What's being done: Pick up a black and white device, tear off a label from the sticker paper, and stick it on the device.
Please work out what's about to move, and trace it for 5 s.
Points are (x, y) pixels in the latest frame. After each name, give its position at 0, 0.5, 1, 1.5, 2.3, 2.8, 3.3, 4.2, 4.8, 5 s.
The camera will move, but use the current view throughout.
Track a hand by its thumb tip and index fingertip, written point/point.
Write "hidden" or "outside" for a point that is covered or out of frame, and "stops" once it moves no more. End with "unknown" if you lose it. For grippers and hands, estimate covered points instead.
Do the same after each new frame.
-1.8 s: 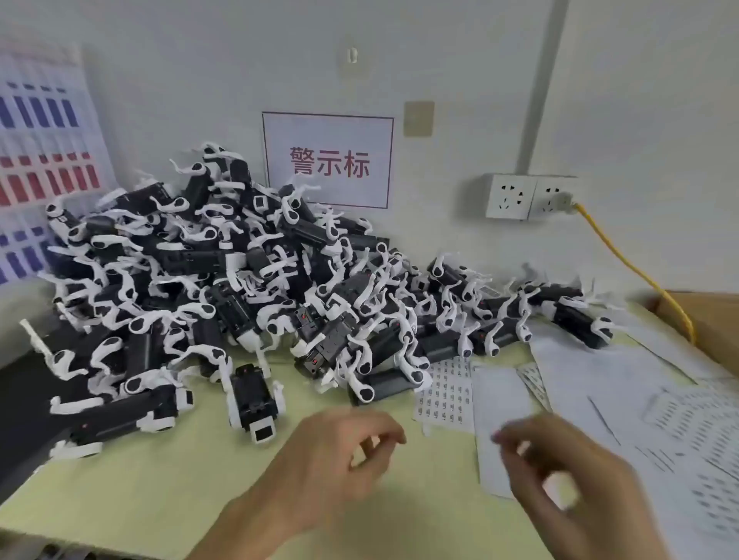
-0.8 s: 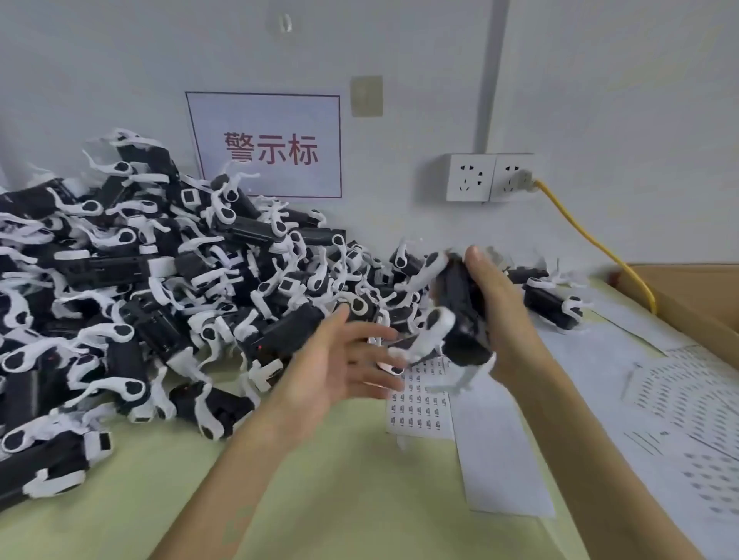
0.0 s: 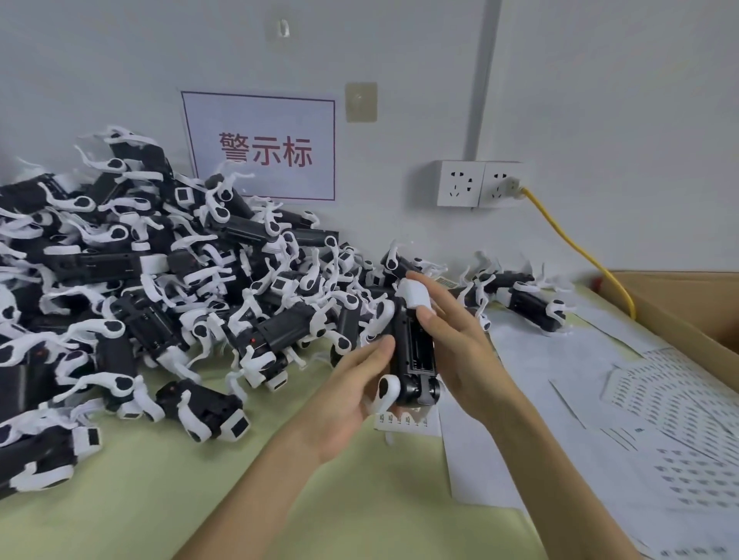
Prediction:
black and white robot-dog device: (412, 349) (351, 319) (350, 331) (330, 334) (346, 342) (339, 344) (342, 349) (324, 353) (331, 362) (332, 351)
white sticker sheet with small labels: (408, 420) (408, 420) (404, 400) (424, 363) (423, 347) (402, 337) (397, 337) (393, 387) (388, 392) (387, 393)
left hand: (394, 339)/(422, 345) (350, 315)/(365, 320) (353, 324)/(372, 334) (340, 310)/(346, 329) (373, 344)/(385, 318) (374, 355)/(368, 332) (379, 360)/(366, 345) (353, 370)/(344, 349) (364, 376)/(358, 354) (370, 365)/(358, 345)
right hand: (414, 310)/(401, 277) (398, 329)/(388, 328) (389, 390)/(410, 349) (408, 360)/(410, 348) (387, 342)/(389, 335) (379, 352)/(381, 347) (391, 356)/(381, 363) (382, 352)/(391, 337) (377, 367)/(393, 345) (380, 348)/(393, 348)

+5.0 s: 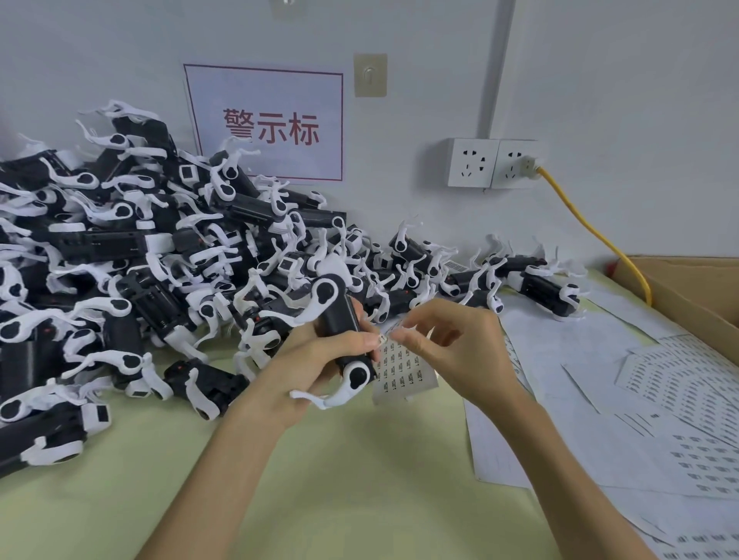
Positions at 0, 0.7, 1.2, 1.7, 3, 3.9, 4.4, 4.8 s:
black and white robot-dog device: (342, 329) (327, 314) (318, 304) (304, 303) (315, 290) (311, 292) (308, 295) (301, 296)
white sticker sheet with small labels: (404, 367) (395, 342) (389, 325) stops
right hand: (391, 328)/(403, 329) (396, 319)/(403, 324) (436, 290)/(438, 290) (351, 372)/(298, 330) (379, 334)/(327, 305) (386, 329)/(327, 309) (390, 327)/(326, 314) (387, 326)/(321, 316)

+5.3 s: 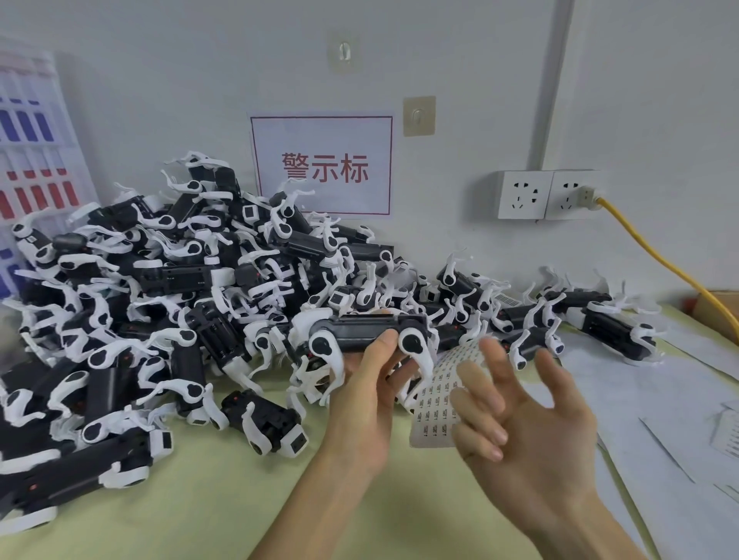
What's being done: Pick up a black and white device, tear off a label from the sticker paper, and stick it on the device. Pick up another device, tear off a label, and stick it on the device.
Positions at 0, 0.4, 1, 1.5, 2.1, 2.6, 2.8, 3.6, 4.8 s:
black and white robot-dog device: (364, 334) (401, 345) (395, 350) (505, 306) hidden hidden hidden hidden hidden
white sticker sheet with small labels: (441, 398) (441, 398) (441, 398) (441, 398) (441, 398) (470, 407) (479, 392) (463, 359) (451, 455)
black and white robot-dog device: (490, 397) (490, 397) (490, 397) (490, 397) (490, 397) (493, 400) (491, 388) (632, 357) (481, 382)
left hand: (402, 343)/(407, 334) (431, 355)/(443, 360) (419, 360)/(427, 368) (450, 371)/(460, 365) (404, 381)/(404, 351) (477, 420)/(455, 360) (477, 422)/(475, 352) (436, 377)/(458, 343) (474, 381)/(483, 361)
right hand: (533, 351)/(484, 350) (482, 383)/(443, 323) (433, 393)/(421, 344) (547, 318)/(519, 316) (614, 316)/(598, 308) (483, 423)/(478, 380) (481, 419)/(493, 375) (653, 323)/(596, 315) (477, 352)/(482, 354)

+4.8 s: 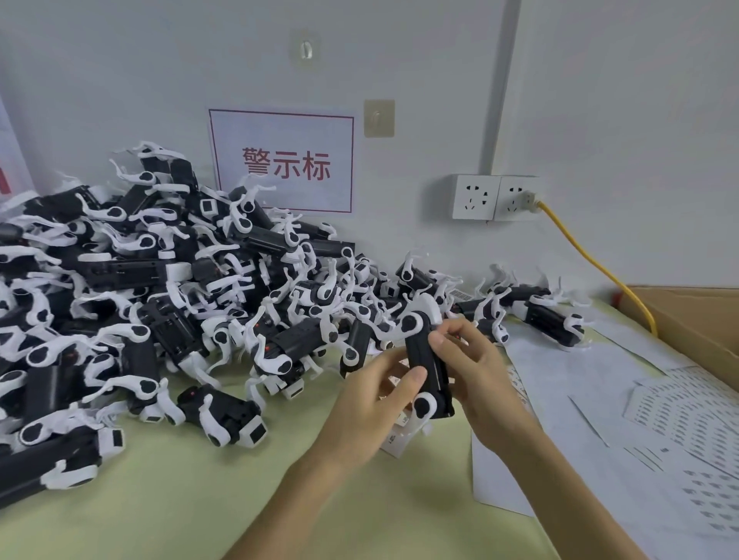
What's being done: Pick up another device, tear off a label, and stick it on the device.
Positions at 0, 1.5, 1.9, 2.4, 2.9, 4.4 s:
white sticker sheet with small labels: (402, 433) (402, 389) (421, 342) (409, 367) (417, 374) (406, 390)
black and white robot-dog device: (426, 364) (345, 338) (341, 348) (354, 354) (356, 353) (342, 341)
left hand: (423, 364)/(432, 347) (346, 325)/(374, 342) (366, 336)/(378, 356) (379, 349)/(397, 342) (389, 356)/(388, 347) (371, 352)/(377, 341)
right hand: (426, 339)/(431, 341) (395, 414)/(394, 374) (431, 355)/(434, 313) (399, 359)/(402, 333) (395, 364)/(396, 366) (418, 349)/(432, 367)

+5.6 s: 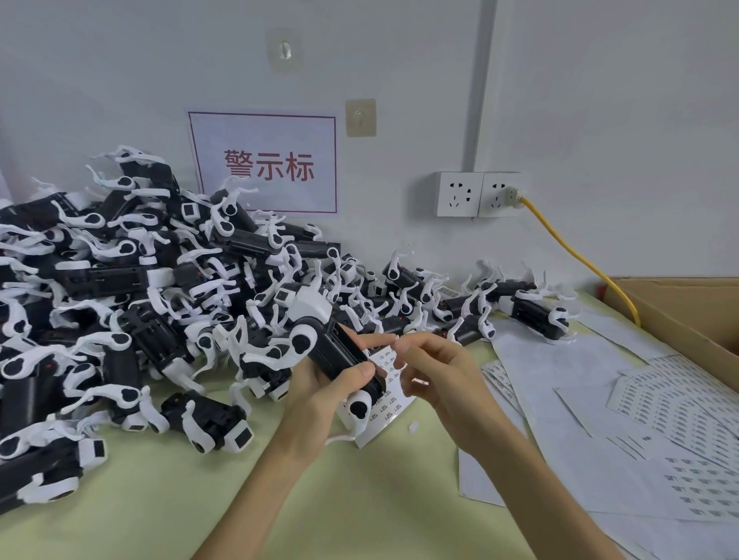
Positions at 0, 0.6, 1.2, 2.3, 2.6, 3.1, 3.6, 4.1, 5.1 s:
black and white robot-dog device: (337, 352) (347, 362) (321, 342) (317, 325) (314, 327) (306, 331) (307, 333) (309, 333) (302, 338)
left hand: (372, 361)/(383, 336) (381, 376)/(398, 346) (356, 339)/(352, 330) (344, 330)/(352, 325) (337, 331)/(351, 331) (334, 332)/(342, 344) (333, 339)/(343, 337) (335, 340)/(349, 340) (327, 343)/(332, 342)
right hand: (389, 349)/(391, 357) (394, 349)/(398, 360) (424, 333)/(407, 331) (367, 377)/(339, 334) (368, 378)/(335, 338) (363, 380)/(326, 346) (369, 375)/(326, 348) (370, 373)/(326, 348) (371, 372)/(321, 355)

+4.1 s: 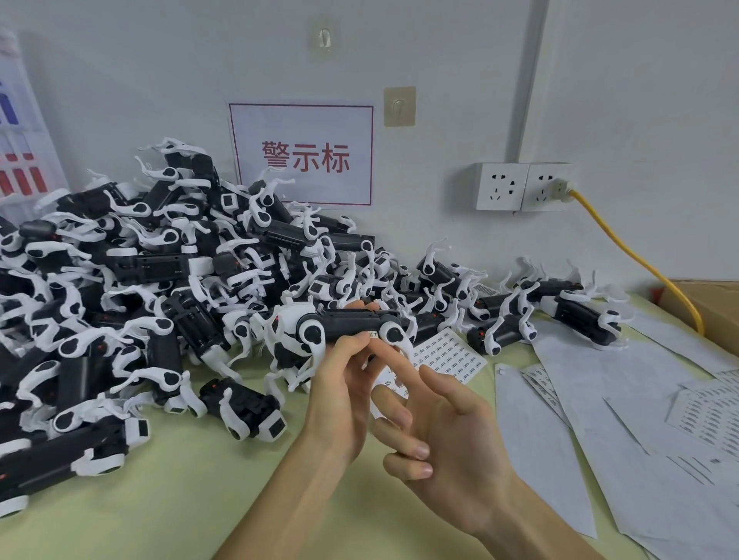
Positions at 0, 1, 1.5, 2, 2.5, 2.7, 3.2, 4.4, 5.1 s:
black and white robot-dog device: (345, 327) (338, 332) (335, 329) (338, 330) (339, 329) (334, 326) (382, 332) (388, 336) (451, 327)
left hand: (372, 336)/(386, 336) (363, 338)/(368, 337) (359, 336)/(364, 331) (361, 335)/(363, 330) (360, 337)/(373, 330) (358, 331)/(364, 320) (407, 335)/(415, 327) (404, 339)/(413, 329) (406, 363)/(427, 354)
right hand: (410, 372)/(364, 344) (411, 371)/(358, 350) (409, 368)/(352, 350) (417, 370)/(355, 353) (413, 378)/(355, 354) (408, 386)/(362, 355) (410, 358)/(405, 324) (404, 368)/(402, 328) (480, 325)/(468, 334)

